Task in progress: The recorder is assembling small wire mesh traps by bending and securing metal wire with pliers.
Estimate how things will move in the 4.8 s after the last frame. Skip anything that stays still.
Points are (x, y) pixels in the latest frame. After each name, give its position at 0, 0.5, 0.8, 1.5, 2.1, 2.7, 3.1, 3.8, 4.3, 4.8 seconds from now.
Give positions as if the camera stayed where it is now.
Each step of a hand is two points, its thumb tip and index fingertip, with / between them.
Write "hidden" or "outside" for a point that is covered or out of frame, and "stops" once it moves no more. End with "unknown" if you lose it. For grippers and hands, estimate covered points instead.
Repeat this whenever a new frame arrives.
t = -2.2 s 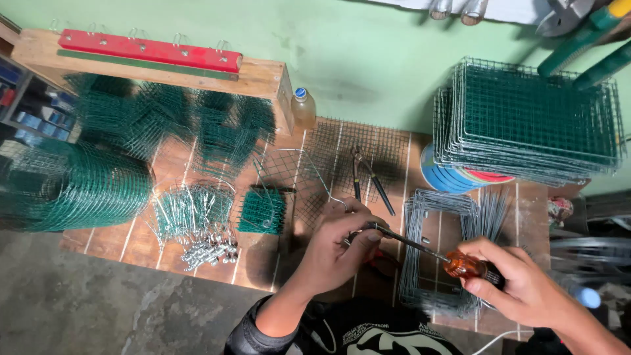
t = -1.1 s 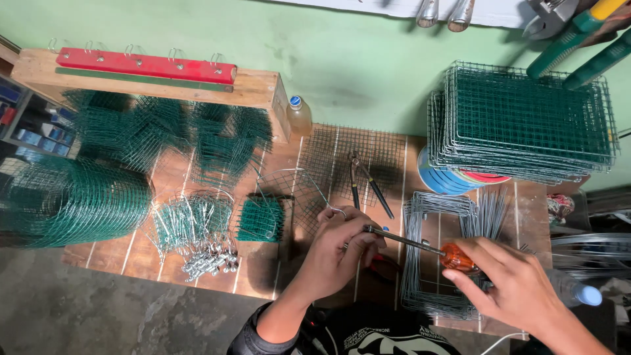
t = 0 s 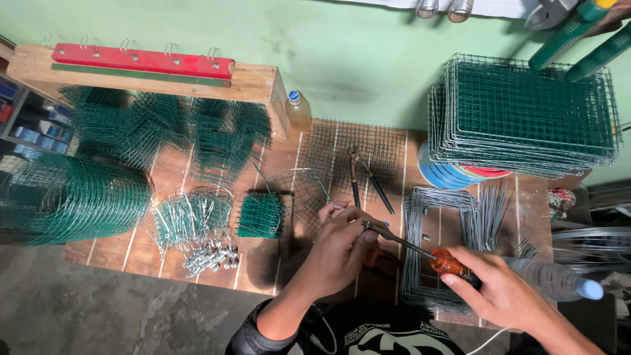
orange-handled screwdriver: (436, 258) (438, 248) (449, 250) (453, 270) (462, 267) (466, 255) (446, 270) (444, 265) (445, 267) (447, 260)
wire-framed mesh trap door: (294, 195) (301, 205) (303, 200) (307, 192) (306, 186) (298, 187) (324, 177) (323, 173) (302, 178) (286, 180)
left hand: (371, 232)/(383, 233) (369, 232)/(378, 245) (383, 252)/(393, 243) (392, 287)/(411, 270) (404, 310)/(401, 279) (400, 271)/(389, 254) (392, 259)/(379, 247) (383, 243)/(388, 237) (380, 250)/(380, 238) (384, 231)/(381, 225)
right hand: (446, 279)/(437, 253) (450, 259)/(458, 235) (455, 248)/(463, 227) (452, 269)/(461, 251) (464, 261)/(477, 242) (472, 242)/(488, 234) (446, 286)/(452, 258) (445, 283)/(451, 260) (447, 285)/(453, 262) (453, 267)/(468, 247)

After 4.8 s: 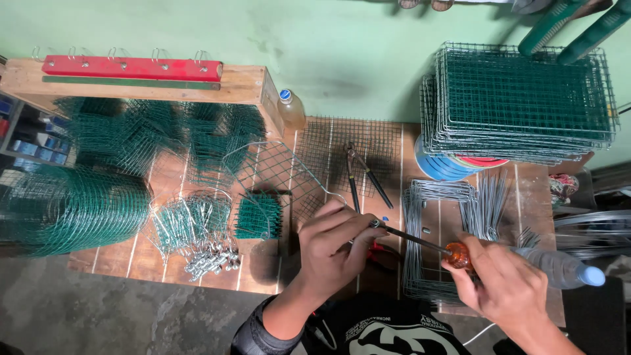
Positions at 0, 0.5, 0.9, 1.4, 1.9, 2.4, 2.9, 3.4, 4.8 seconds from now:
orange-handled screwdriver: (447, 252) (436, 264) (441, 254) (438, 266) (442, 255) (434, 264) (436, 258) (436, 270) (427, 264)
wire-framed mesh trap door: (278, 179) (282, 184) (272, 193) (277, 179) (275, 197) (277, 188) (276, 197) (273, 199) (275, 205)
left hand: (378, 227)/(375, 221) (369, 230)/(363, 221) (369, 229)/(366, 223) (363, 237)/(366, 229) (367, 234)/(371, 229) (361, 236)/(371, 227) (373, 242)/(378, 220) (373, 250)/(377, 235) (369, 239)/(375, 226)
right hand: (452, 260)/(467, 238) (454, 291)/(441, 263) (450, 269)/(457, 240) (467, 292)/(449, 255) (459, 261)/(459, 236) (467, 283)/(453, 250) (460, 258)/(461, 246) (478, 289)/(470, 264) (455, 285)/(452, 254)

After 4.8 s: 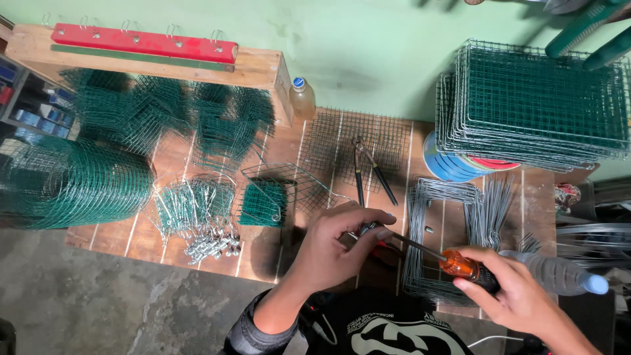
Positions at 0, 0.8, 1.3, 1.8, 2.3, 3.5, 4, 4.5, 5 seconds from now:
orange-handled screwdriver: (443, 259) (445, 260) (448, 256) (450, 240) (413, 238) (452, 222) stops
red-handled long-nose pliers: (381, 248) (381, 248) (381, 248) (381, 248) (381, 248) (389, 238) (442, 250) (454, 269) (463, 268)
wire-framed mesh trap door: (288, 191) (287, 185) (286, 188) (288, 202) (276, 209) (286, 204) (338, 189) (340, 194) (368, 179)
left hand: (381, 232)/(389, 219) (384, 234)/(391, 211) (377, 232)/(391, 209) (373, 229)/(376, 191) (367, 217)/(342, 202) (365, 215)/(364, 206) (390, 239)/(375, 176) (382, 265)/(379, 189) (374, 234)/(382, 202)
right hand: (459, 285)/(459, 253) (457, 290)/(459, 253) (446, 272)/(455, 246) (447, 261)/(453, 238) (416, 258)/(426, 237) (392, 245)/(390, 240) (434, 255)/(437, 252) (423, 277)/(437, 264) (423, 269)/(436, 263)

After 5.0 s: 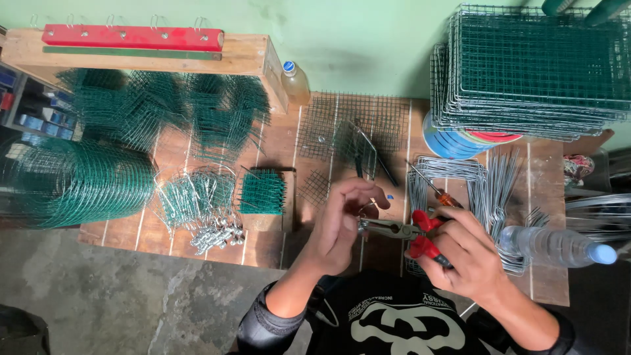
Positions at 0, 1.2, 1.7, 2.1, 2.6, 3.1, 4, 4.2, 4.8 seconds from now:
red-handled long-nose pliers: (416, 235) (407, 256) (417, 241) (404, 240) (383, 250) (392, 265) (399, 262) (393, 259) (392, 251)
wire-framed mesh trap door: (353, 158) (356, 144) (370, 127) (321, 131) (275, 298) (324, 317) (365, 318) (363, 319) (370, 313)
left hand: (360, 214)/(369, 181) (348, 232)/(351, 204) (374, 196)/(367, 188) (363, 193)/(347, 174) (340, 202)/(336, 198) (362, 248)/(350, 222) (367, 296)/(335, 244) (364, 296)/(332, 246) (377, 271)/(342, 236)
right hand: (419, 248)/(432, 241) (406, 252)/(421, 240) (416, 233)/(442, 228) (413, 236)/(430, 224) (401, 257)/(410, 244) (406, 268)/(413, 255) (409, 285)/(429, 263) (409, 285)/(428, 267) (411, 268)/(430, 253)

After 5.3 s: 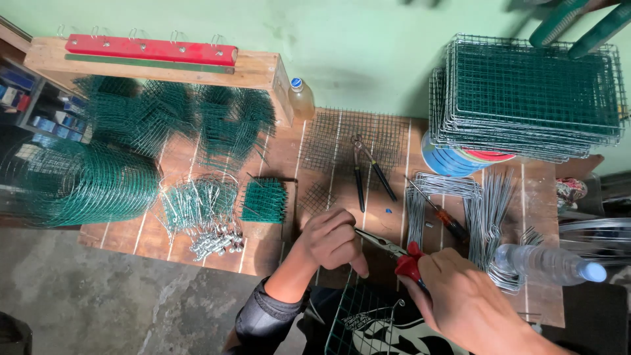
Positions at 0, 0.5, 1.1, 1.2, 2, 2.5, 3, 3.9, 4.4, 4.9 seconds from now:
red-handled long-nose pliers: (403, 256) (406, 244) (417, 243) (416, 242) (417, 231) (410, 229) (415, 225) (423, 240) (429, 247) (418, 236)
wire-framed mesh trap door: (361, 320) (342, 322) (338, 318) (328, 317) (277, 183) (277, 186) (301, 175) (365, 171) (397, 188) (395, 184)
left hand: (374, 263)/(348, 244) (365, 266)/(349, 234) (365, 271)/(350, 237) (357, 268)/(348, 236) (325, 178)/(349, 198) (323, 181)/(348, 200) (344, 171)/(366, 198) (391, 197)/(405, 220) (415, 233)/(415, 259) (406, 220)/(410, 249)
right hand: (409, 284)/(423, 268) (410, 274)/(426, 262) (420, 273)/(435, 264) (422, 271)/(433, 260) (415, 255)/(431, 239) (404, 248)/(422, 237) (416, 245)/(428, 236) (428, 250)/(430, 212) (443, 237)/(436, 215) (436, 233)/(421, 209)

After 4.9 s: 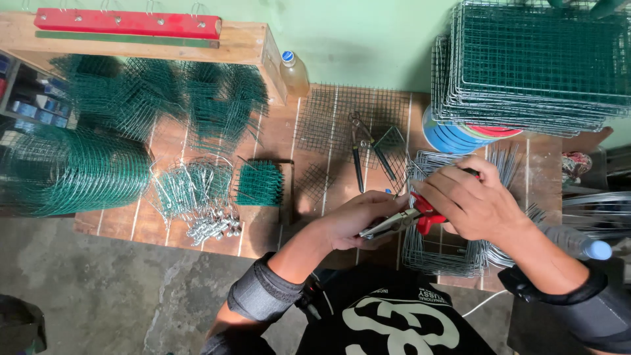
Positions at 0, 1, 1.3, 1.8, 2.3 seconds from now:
red-handled long-nose pliers: (412, 214) (402, 216) (395, 222) stops
wire-framed mesh trap door: (390, 158) (293, 139) (312, 143) (320, 143) (338, 155)
left hand: (402, 195)/(405, 225) (344, 149)/(365, 157) (357, 150)/(381, 157) (373, 212)/(371, 144) (334, 167)/(335, 140)
right hand: (433, 208)/(418, 183) (407, 234)/(417, 208) (390, 207)/(395, 186) (387, 190)/(388, 177) (387, 193)/(375, 185)

